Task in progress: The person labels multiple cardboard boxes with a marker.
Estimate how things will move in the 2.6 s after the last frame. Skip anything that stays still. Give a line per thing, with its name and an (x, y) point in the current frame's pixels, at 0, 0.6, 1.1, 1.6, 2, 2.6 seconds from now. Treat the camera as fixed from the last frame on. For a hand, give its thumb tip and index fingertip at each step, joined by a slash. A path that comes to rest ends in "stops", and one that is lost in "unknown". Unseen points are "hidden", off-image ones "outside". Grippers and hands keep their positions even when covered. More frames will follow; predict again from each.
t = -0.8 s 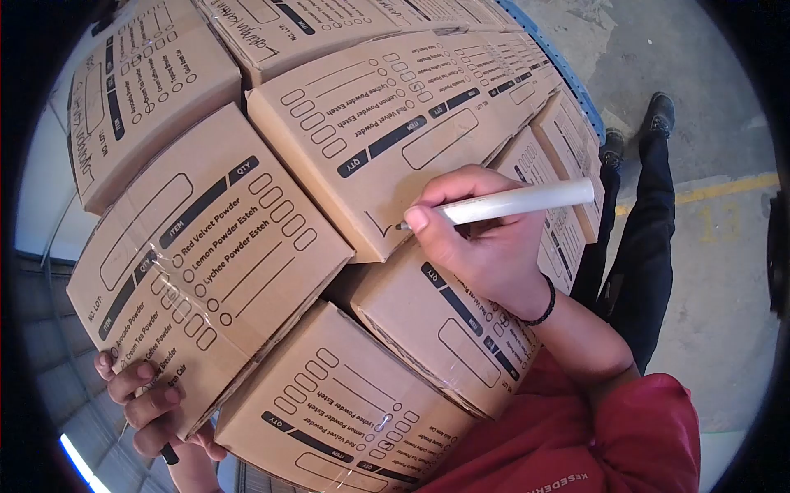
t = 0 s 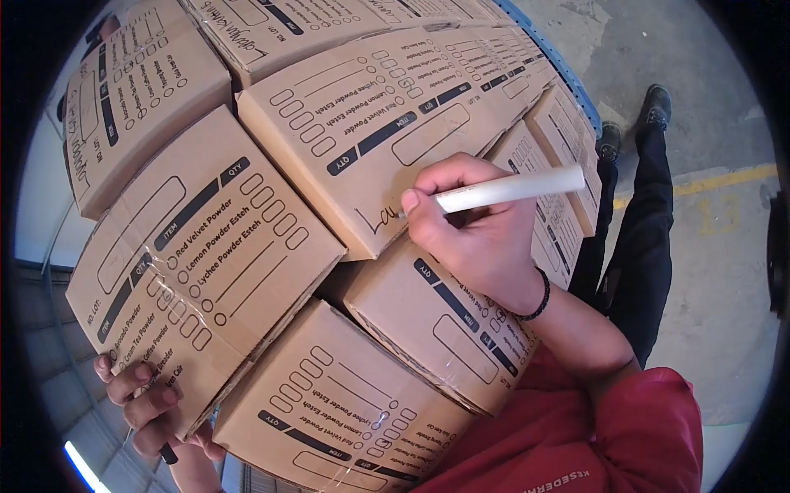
white marker with black tip: (494, 192) (496, 185) (503, 181) (506, 176) (514, 172) (515, 169)
left hand: (225, 465)/(172, 419) (221, 461)/(171, 419) (224, 467)/(170, 417) (222, 466)/(169, 417) (219, 465)/(165, 416) (207, 446)/(173, 420)
right hand: (404, 195)/(415, 198) (410, 192)/(419, 186) (415, 188)/(424, 187) (425, 179)/(431, 181) (439, 171)/(444, 173) (438, 170)/(443, 173)

